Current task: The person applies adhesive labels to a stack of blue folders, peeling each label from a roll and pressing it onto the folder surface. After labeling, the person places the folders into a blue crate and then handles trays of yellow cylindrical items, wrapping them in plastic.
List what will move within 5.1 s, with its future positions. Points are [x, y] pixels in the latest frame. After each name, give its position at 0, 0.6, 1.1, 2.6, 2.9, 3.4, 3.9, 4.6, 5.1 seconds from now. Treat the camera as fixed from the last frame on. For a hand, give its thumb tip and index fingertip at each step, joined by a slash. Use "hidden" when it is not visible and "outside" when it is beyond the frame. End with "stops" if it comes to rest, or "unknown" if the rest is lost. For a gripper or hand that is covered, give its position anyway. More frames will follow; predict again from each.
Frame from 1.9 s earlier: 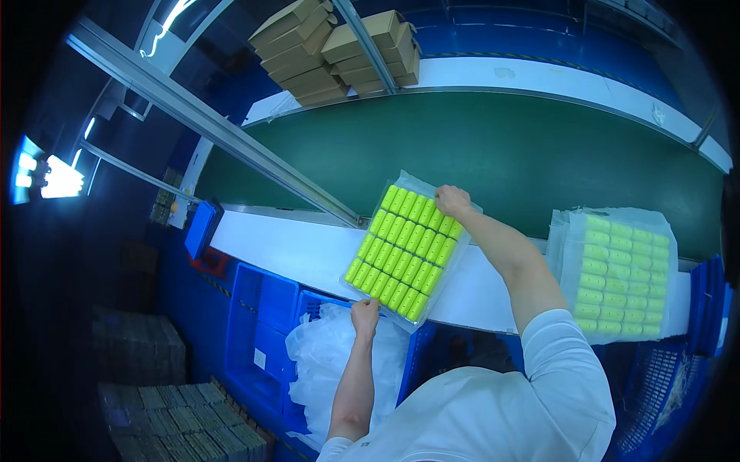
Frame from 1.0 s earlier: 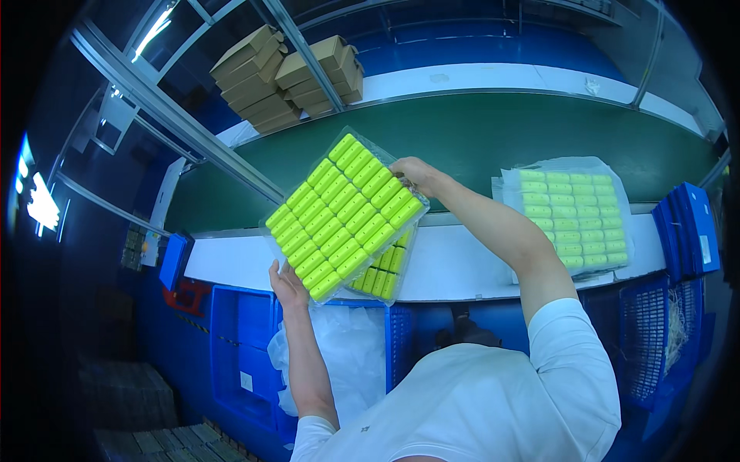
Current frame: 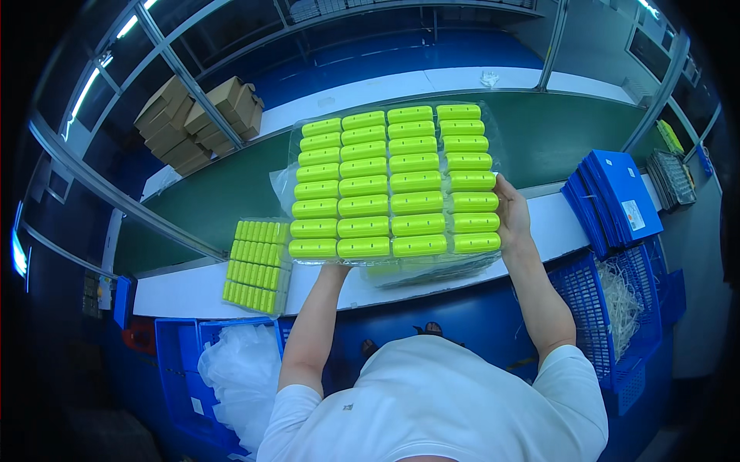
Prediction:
clear tray of yellow cylinders: [393, 182] [401, 194] [417, 199] [463, 172] [490, 158] [503, 158] [500, 152] [500, 148] [481, 167]
translucent white liner sheet: [286, 187] [288, 202] [268, 215] [204, 186] [274, 184] [324, 182] [391, 192] [409, 224] [411, 226]
translucent white cover sheet: [422, 268] [302, 217] [290, 192] [318, 236] stops
left hand: [334, 207]/[354, 200] [278, 215]/[285, 214] [240, 229]/[246, 230] [210, 160]/[215, 161] [330, 197]/[337, 192] [340, 231]/[338, 225] [368, 211]/[369, 212] [403, 242]/[399, 234] [389, 207]/[376, 198]
right hand: [499, 175]/[482, 175] [502, 181]/[483, 179] [508, 189]/[490, 184] [552, 205]/[533, 187] [566, 207]/[551, 187] [571, 208]/[559, 189] [567, 207]/[555, 189] [569, 203]/[555, 185] [558, 201]/[544, 189]

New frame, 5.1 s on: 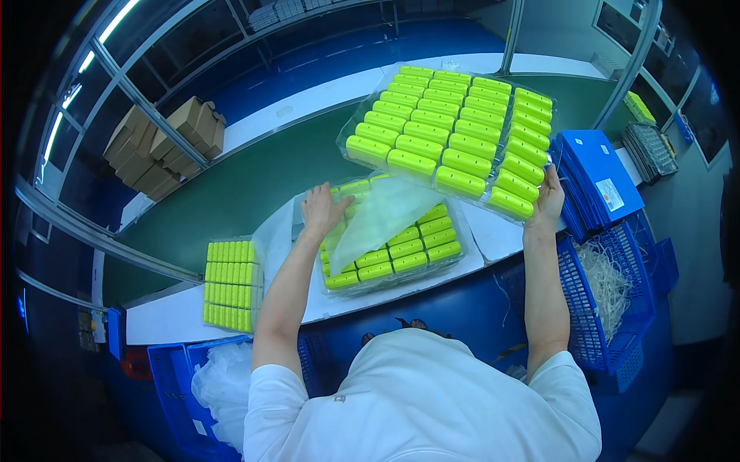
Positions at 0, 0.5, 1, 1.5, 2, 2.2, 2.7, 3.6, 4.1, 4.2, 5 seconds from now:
clear tray of yellow cylinders: [454, 135] [453, 136] [465, 127] [459, 115] [380, 183] [367, 207] [371, 203] [371, 203] [371, 203] [371, 203] [381, 223]
translucent white liner sheet: [376, 214] [359, 209] [342, 195] [368, 224] [365, 270] [365, 270] [365, 270] hidden hidden hidden hidden
left hand: [348, 195]/[331, 186] [323, 198]/[324, 196] [359, 212]/[364, 196] [398, 265]/[411, 243] [268, 210]/[299, 201] [293, 222]/[296, 212] [289, 231]/[287, 228] [274, 227]/[294, 225] [268, 215]/[288, 218] [267, 215]/[287, 218] [330, 262]/[340, 259]
right hand: [550, 167]/[533, 154] [549, 167]/[531, 152] [562, 173]/[542, 155] [562, 164]/[542, 147] [483, 175]/[463, 172] [455, 182]/[438, 187] [456, 212]/[457, 203] [423, 266]/[424, 258] [422, 239]/[426, 233] [420, 236]/[425, 233] [440, 227]/[428, 226]

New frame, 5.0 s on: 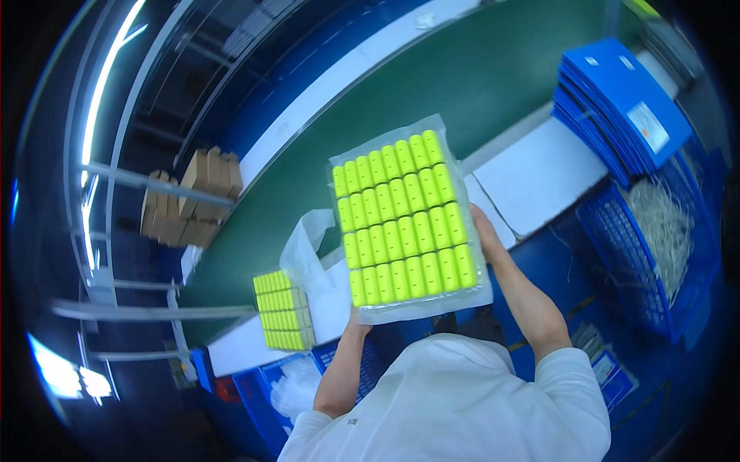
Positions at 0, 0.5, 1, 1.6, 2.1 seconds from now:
clear tray of yellow cylinders: [405, 219] [436, 207] [395, 223] stops
stack of trays of yellow cylinders: [407, 237] [419, 231] [424, 228] stops
translucent white cover sheet: [306, 248] [311, 252] [295, 254] [317, 232] [383, 215]
left hand: [363, 275]/[374, 267] [334, 271]/[326, 289] [328, 274]/[325, 275] [342, 320]/[357, 299] [406, 252]/[387, 216]
right hand: [468, 208]/[458, 206] [482, 199]/[465, 209] [372, 180]/[381, 153] [356, 178]/[356, 178] [423, 155]/[427, 143]

